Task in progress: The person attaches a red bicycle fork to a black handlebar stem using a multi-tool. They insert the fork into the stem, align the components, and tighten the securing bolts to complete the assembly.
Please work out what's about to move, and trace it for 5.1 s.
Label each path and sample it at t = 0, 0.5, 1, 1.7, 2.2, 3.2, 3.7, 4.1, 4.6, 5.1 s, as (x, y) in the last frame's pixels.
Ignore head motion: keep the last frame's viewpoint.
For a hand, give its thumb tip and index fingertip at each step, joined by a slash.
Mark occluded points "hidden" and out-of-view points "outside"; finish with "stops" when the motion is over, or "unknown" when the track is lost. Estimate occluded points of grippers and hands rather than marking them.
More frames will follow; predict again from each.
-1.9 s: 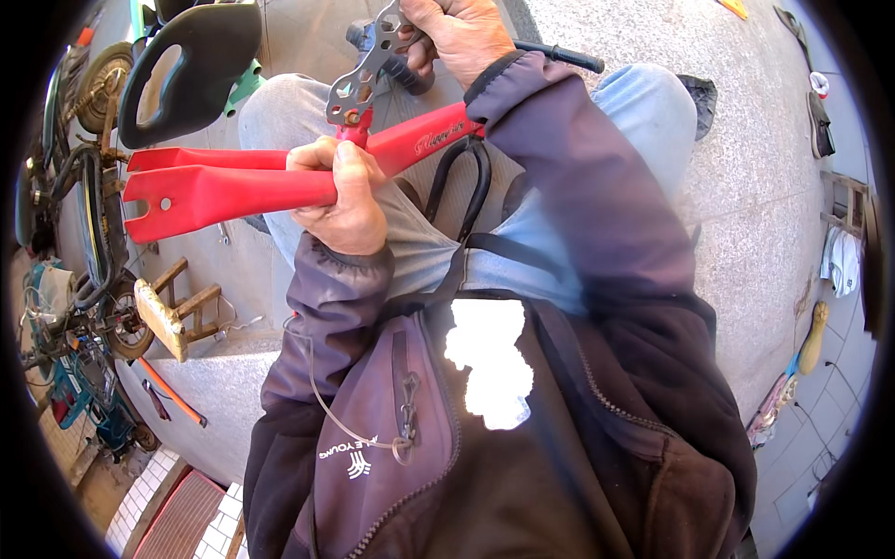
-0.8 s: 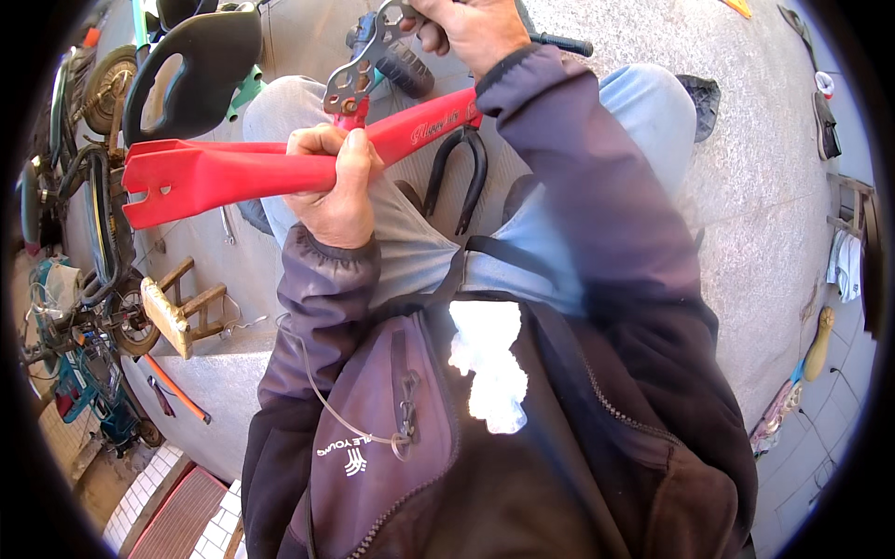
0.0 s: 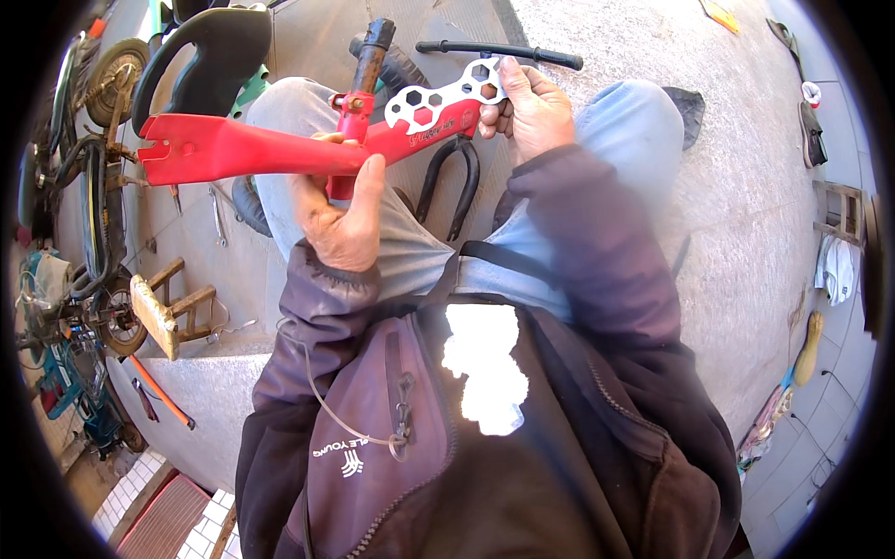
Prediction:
flat silver multi-tool wrench: (447, 95) (431, 137) (416, 138) (420, 140) (424, 139) (426, 140) (425, 138) (431, 147) (460, 117) (478, 65)
left hand: (374, 158)/(338, 139) (368, 191)/(399, 198) (358, 188)/(385, 202) (360, 191)/(386, 205) (365, 189)/(391, 206) (365, 186)/(392, 211) (367, 186)/(391, 205) (366, 185)/(384, 203) (345, 177)/(315, 166) (305, 64)/(314, 94)
right hand: (509, 60)/(489, 76) (495, 70)/(468, 92) (481, 89)/(439, 109) (447, 141)/(417, 115) (444, 140)/(416, 121) unknown

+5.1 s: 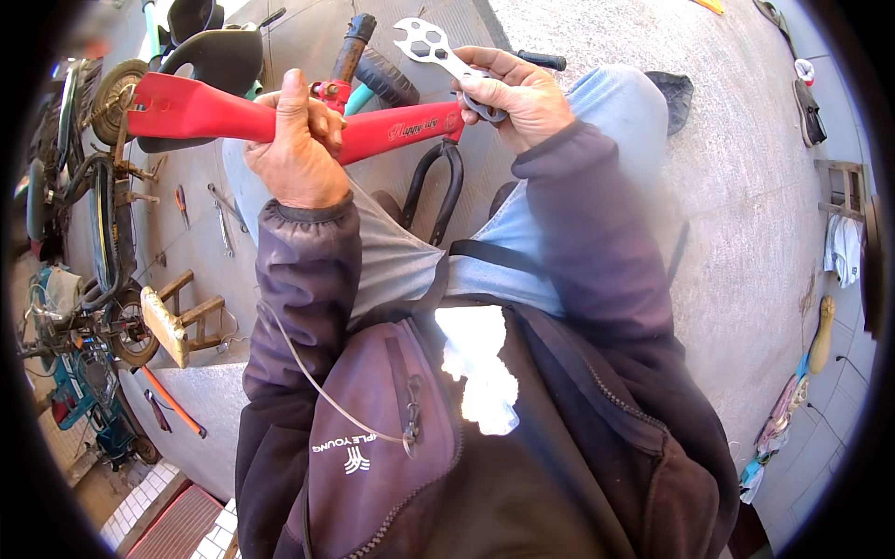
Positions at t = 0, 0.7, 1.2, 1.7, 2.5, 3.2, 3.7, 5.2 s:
red bicycle frame with black fork and handlebar: (369, 134) (327, 81) (324, 110) (323, 112) (334, 115) (341, 117) (343, 118) (320, 117)
flat silver multi-tool wrench: (453, 66) (493, 50) (464, 65) (404, 75) (393, 77) (386, 91) (377, 89) (373, 86)
left hand: (289, 77)/(299, 103) (254, 19)/(249, 55) (258, 76)/(257, 102) (287, 80)/(287, 94) (305, 94)/(304, 109) (306, 97)/(305, 110) (304, 98)/(302, 110) (227, 70)/(235, 89)
right hand: (469, 79)/(450, 54) (518, 78)/(492, 37) (489, 92)/(465, 53) (432, 89)/(408, 68) (414, 82)/(393, 67) (394, 110)/(382, 100) (392, 105)/(377, 97) (382, 112)/(388, 113)

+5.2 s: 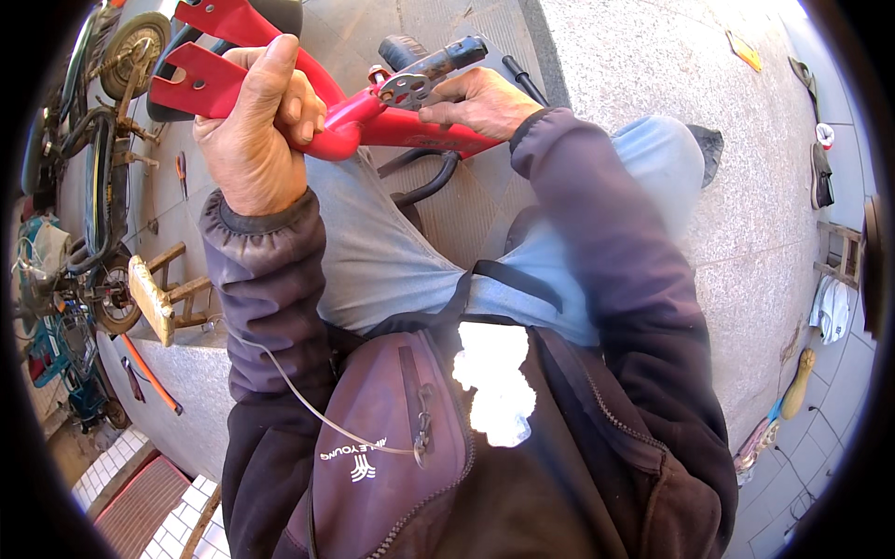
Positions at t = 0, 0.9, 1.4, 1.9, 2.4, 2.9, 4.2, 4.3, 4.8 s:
red bicycle frame with black fork and handlebar: (389, 129) (390, 134) (385, 136) (384, 139) (381, 148) (368, 150) (401, 187) (403, 187) (420, 187)
flat silver multi-tool wrench: (420, 87) (424, 92) (425, 94) (425, 97) (437, 124) (454, 156) (473, 203) (473, 206) (508, 205)
left hand: (278, 44)/(282, 69) (282, 47)/(287, 85) (285, 48)/(287, 91) (288, 52)/(290, 95) (292, 145)/(302, 157) (367, 268)/(343, 253) (449, 349)/(421, 340) stops
right hand: (426, 117)/(428, 117) (429, 115)/(428, 114) (435, 115)/(435, 115) (428, 109)/(443, 128) (445, 128)/(457, 152) (448, 174)/(434, 151) (455, 209)/(466, 192) (458, 212)/(467, 197) (501, 202)/(512, 196)

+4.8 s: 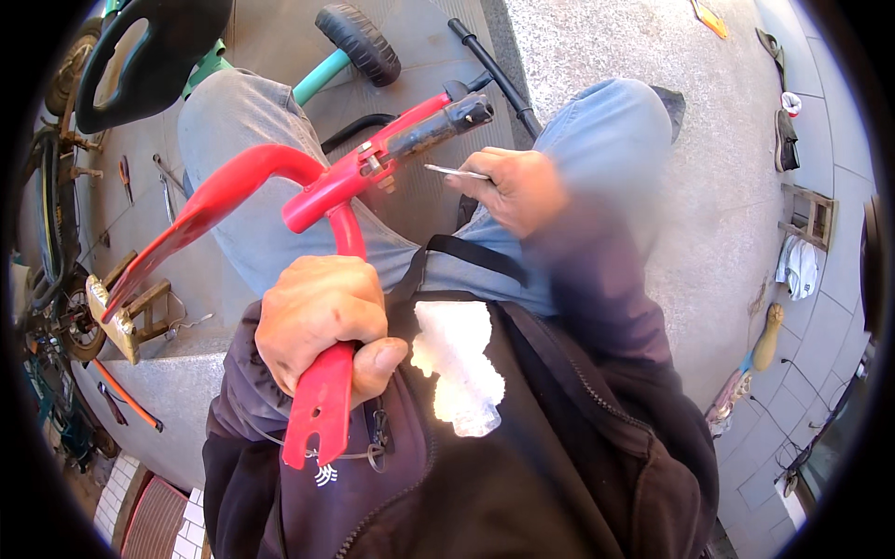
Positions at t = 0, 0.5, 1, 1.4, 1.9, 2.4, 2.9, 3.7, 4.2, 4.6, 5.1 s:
red bicycle frame with black fork and handlebar: (361, 165) (356, 170) (354, 170) (355, 175) (341, 181) (332, 162) (344, 120) (345, 114) (342, 99) (335, 95) (269, 86)
flat silver multi-tool wrench: (461, 173) (514, 93) (509, 95) (589, 123) (471, 141) (488, 102) (462, 52) (477, 52) (503, 78) (482, 76) (288, 135)
left hand: (404, 340)/(378, 336) (404, 336)/(378, 331) (401, 322)/(377, 330) (399, 327)/(374, 327) (408, 325)/(382, 325) (393, 268)/(345, 228) (301, 167)/(288, 142) (268, 141)/(299, 135) (262, 106)/(283, 107) (260, 100)/(281, 95) (270, 106)/(284, 100)
right hand: (454, 170)/(465, 163) (457, 120)/(449, 96) (451, 120)/(453, 95) (515, 133)/(525, 115) (448, 155)/(445, 162) (459, 82)/(445, 94) (423, 32)/(431, 35) (450, 35)/(440, 36) (482, 55)/(482, 56) (454, 63)/(452, 64) (255, 179)/(270, 92)

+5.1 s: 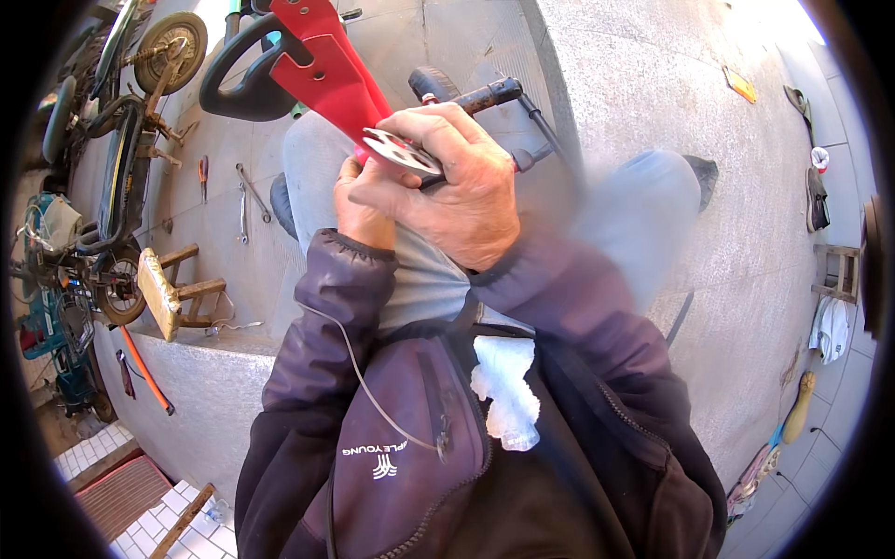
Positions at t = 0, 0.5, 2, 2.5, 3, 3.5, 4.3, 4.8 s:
red bicycle frame with black fork and handlebar: (375, 123) (457, 113) (595, 177) (636, 183) (629, 207) (629, 195) (623, 196) (616, 199)
flat silver multi-tool wrench: (406, 155) (540, 13) (791, 335) (759, 323) hidden hidden hidden hidden
left hand: (375, 139)/(384, 139) (428, 97)/(410, 88) (522, 122)/(549, 117) (615, 162)/(621, 147) (584, 179)/(578, 177) (464, 166)/(448, 156) (475, 174)/(450, 168) (497, 196)/(482, 182)
right hand: (372, 182)/(398, 120) (492, 4)/outside (771, 253)/(797, 230) (751, 295)/(742, 287) (725, 301)/(718, 301) (721, 307)/(710, 302) (708, 309)/(699, 304) (704, 312)/(695, 305)

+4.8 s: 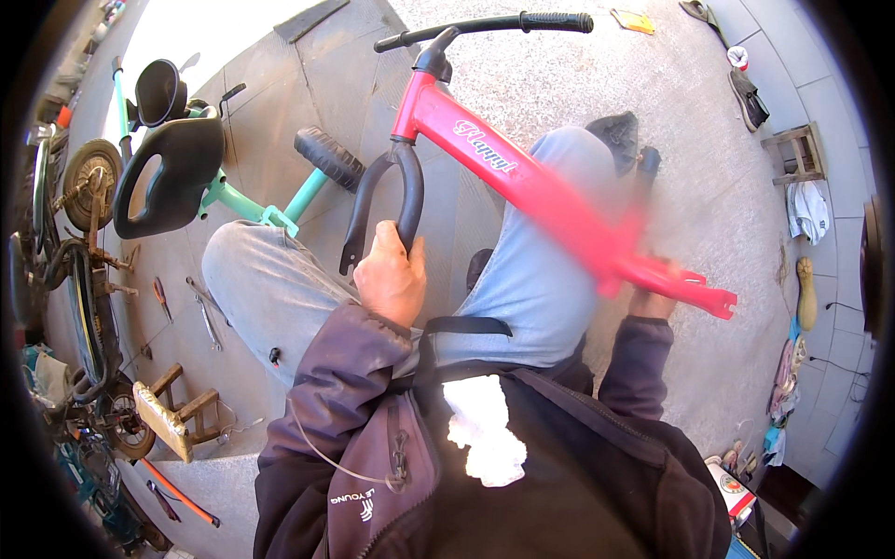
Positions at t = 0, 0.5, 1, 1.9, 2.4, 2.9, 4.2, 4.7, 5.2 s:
red bicycle frame with black fork and handlebar: (538, 196) (545, 193) (538, 192) (537, 194) (538, 199) (537, 198) (513, 218) (502, 217) (503, 223)
left hand: (419, 242)/(399, 235) (416, 240)/(394, 233) (382, 233)/(374, 233) (368, 227)/(359, 231) (362, 254)/(346, 253) (358, 263)/(346, 269) (418, 335)/(408, 339) (320, 228)/(343, 222) (381, 119)/(423, 120)
right hand: (670, 263)/(659, 260) (669, 259)/(657, 256) (667, 260)/(657, 256) (666, 254)/(658, 252) (673, 248)/(659, 247) (673, 247)/(655, 243) (472, 205)/(488, 183) (479, 218)/(491, 185) (477, 219)/(485, 182)

